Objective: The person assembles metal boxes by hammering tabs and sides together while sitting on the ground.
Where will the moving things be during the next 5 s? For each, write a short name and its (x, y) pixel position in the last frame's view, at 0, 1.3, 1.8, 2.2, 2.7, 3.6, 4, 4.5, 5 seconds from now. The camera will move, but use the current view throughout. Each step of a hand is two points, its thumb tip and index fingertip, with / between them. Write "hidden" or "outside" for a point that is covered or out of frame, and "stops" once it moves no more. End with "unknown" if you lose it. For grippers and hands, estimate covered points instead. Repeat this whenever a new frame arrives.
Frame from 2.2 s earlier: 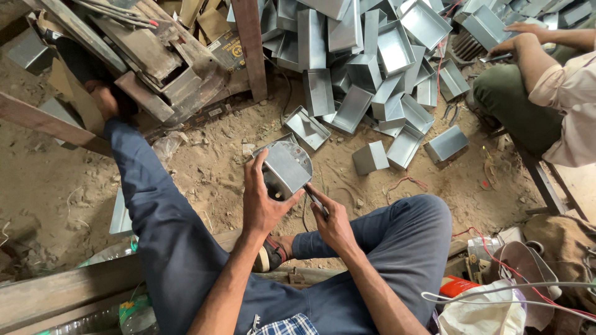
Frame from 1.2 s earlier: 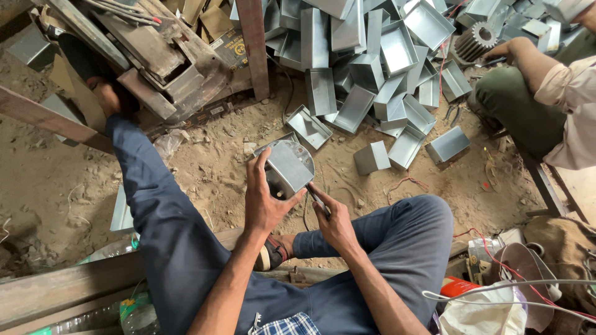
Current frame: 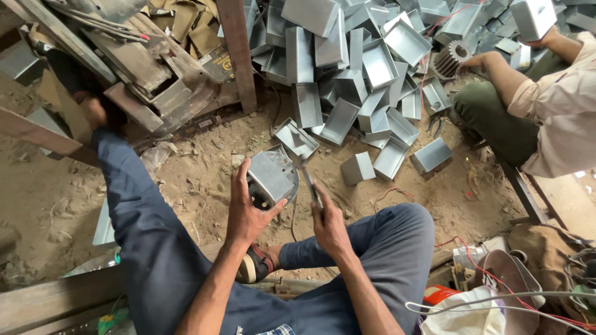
ball-peen hammer: (308, 183) (305, 200) (305, 200) (305, 200) (306, 196) (316, 159) (297, 156) (290, 154) (289, 158)
left hand: (287, 202)/(244, 159) (289, 202)/(249, 158) (290, 201)/(250, 158) (290, 200)/(250, 157) (290, 201)/(248, 158) (294, 203)/(254, 165) stops
right hand: (313, 205)/(315, 183) (307, 214)/(309, 195) (308, 213)/(308, 194) (306, 212)/(308, 193) (309, 210)/(310, 193) (330, 195)/(327, 165) (313, 189)/(308, 159) (312, 196)/(301, 158) (308, 191)/(301, 155)

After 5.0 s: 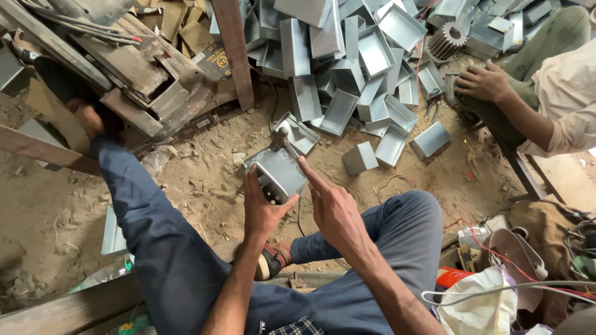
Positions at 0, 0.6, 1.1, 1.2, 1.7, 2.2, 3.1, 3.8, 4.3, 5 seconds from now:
galvanized sheet-metal box: (278, 176) (281, 176) (283, 176) (283, 176) (275, 176) (276, 176) (266, 178) (269, 179) stops
ball-peen hammer: (292, 154) (289, 152) (304, 146) (307, 145) (317, 183) (304, 188) (310, 186) (308, 184) (308, 183) (410, 126)
left hand: (298, 197)/(256, 163) (297, 196)/(256, 161) (300, 197)/(255, 161) (300, 197)/(257, 161) (295, 199)/(255, 163) (296, 198)/(251, 157) (289, 195)/(243, 159) (289, 196)/(249, 158) (290, 196)/(250, 158) (293, 198)/(237, 161)
right hand: (314, 185)/(305, 150) (311, 189)/(299, 154) (321, 183)/(312, 151) (326, 182)/(320, 149) (322, 201)/(324, 179) (308, 204)/(309, 195) (313, 203)/(313, 176) (312, 203)/(312, 176) (312, 203)/(312, 178) (401, 148)/(400, 133)

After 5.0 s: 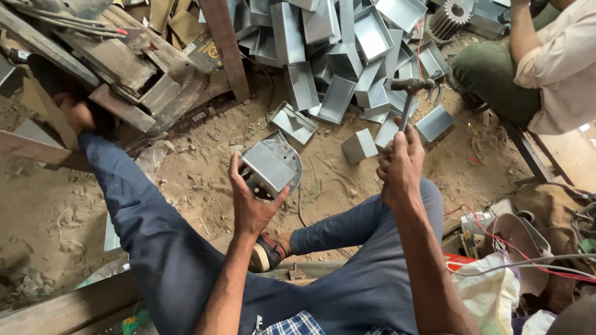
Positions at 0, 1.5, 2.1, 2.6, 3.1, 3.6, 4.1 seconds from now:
galvanized sheet-metal box: (267, 170) (279, 175) (272, 176) (275, 181) (271, 179) (268, 180) (271, 175)
ball-peen hammer: (407, 110) (266, 157) (344, 169) (335, 171) (336, 169) (325, 168) (326, 173)
left hand: (289, 189)/(231, 154) (300, 192)/(251, 156) (286, 197)/(265, 170) (293, 199)/(271, 176) (293, 195)/(244, 167) stops
right hand: (398, 134)/(396, 118) (299, 188)/(284, 155) (346, 196)/(350, 169) (338, 197)/(343, 169) (338, 196)/(341, 168) (335, 194)/(334, 165) (332, 198)/(332, 170)

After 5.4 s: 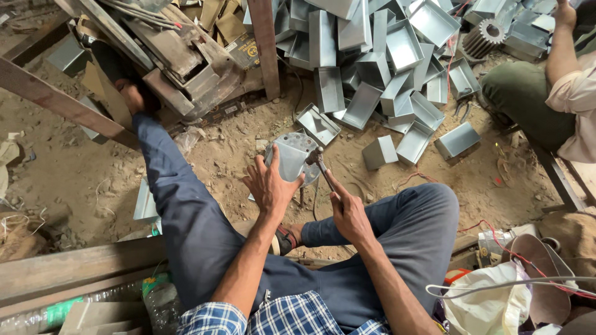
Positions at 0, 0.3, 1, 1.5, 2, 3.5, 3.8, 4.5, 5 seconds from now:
galvanized sheet-metal box: (287, 162) (286, 162) (289, 163) (288, 147) (297, 150) (263, 164) (294, 154) outside hidden
ball-peen hammer: (323, 170) (323, 171) (340, 155) (357, 172) (348, 168) (357, 175) (366, 179) (366, 197) (355, 165)
left hand: (303, 178)/(273, 145) (302, 178)/(272, 146) (303, 177)/(275, 145) (306, 162)/(256, 134) (312, 166)/(272, 139) (254, 165)/(265, 161) (285, 146)/(296, 145) outside (258, 163)/(258, 145)
right hand: (332, 194)/(330, 169) (332, 194)/(330, 168) (344, 183)/(345, 157) (363, 207)/(366, 179) (359, 211)/(358, 179) (358, 204)/(366, 176) (360, 204)/(370, 183) (366, 220)/(376, 202) (350, 191)/(352, 180)

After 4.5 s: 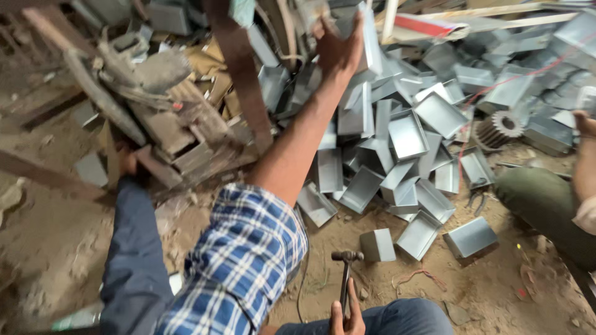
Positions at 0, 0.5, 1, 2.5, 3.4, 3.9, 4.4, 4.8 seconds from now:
ball-peen hammer: (346, 277) (336, 240) (310, 230) (330, 251) (329, 258) (327, 252) (303, 263) (296, 255)
galvanized sheet-metal box: (103, 266) (103, 266) (131, 241) (113, 215) (274, 253) (262, 245) (278, 237) (272, 232)
left hand: (361, 20)/(326, 15) (215, 242)/(221, 221) (145, 227)/(134, 229) (83, 249)/(109, 236) (258, 239)/(264, 233) (275, 255)/(278, 255) (272, 221)/(257, 204) (257, 216)/(260, 225)
right hand: (342, 304)/(356, 284) (328, 268)/(333, 255) (248, 250)/(253, 236) (324, 280)/(323, 268) (324, 288)/(326, 275) (323, 279)/(323, 266) (307, 291)/(308, 280) (313, 284)/(318, 279)

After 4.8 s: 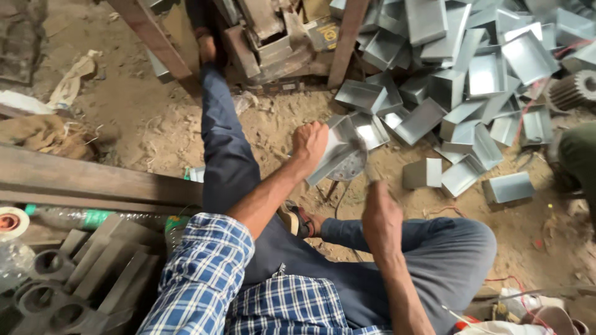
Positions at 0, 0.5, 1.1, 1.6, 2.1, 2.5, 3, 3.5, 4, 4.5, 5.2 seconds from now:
ball-peen hammer: (367, 166) (399, 177) (403, 174) (423, 172) (392, 177) (458, 181) (420, 153) (417, 154) (448, 167) (430, 155) (429, 147)
galvanized sheet-metal box: (332, 149) (325, 159) (338, 146) (336, 151) (351, 131) (346, 136) (350, 138) (349, 139) (352, 138) (328, 150) (330, 154)
left hand: (318, 133)/(319, 142) (311, 146)/(301, 131) (324, 131)/(337, 125) (321, 132)/(323, 124) (328, 133)/(329, 116) (324, 140)/(322, 127) (326, 142)/(323, 125) (328, 144)/(324, 127) (328, 143)/(326, 123) (335, 143)/(339, 136) (335, 149)/(336, 138)
right hand: (379, 194)/(384, 191) (393, 200)/(389, 202) (397, 196)/(392, 196) (416, 191)/(410, 189) (388, 204)/(383, 211) (419, 198)/(410, 201) (385, 178)/(383, 180) (385, 185)/(393, 181) (409, 181)/(408, 185) (410, 188)/(408, 184) (405, 174)/(403, 176)

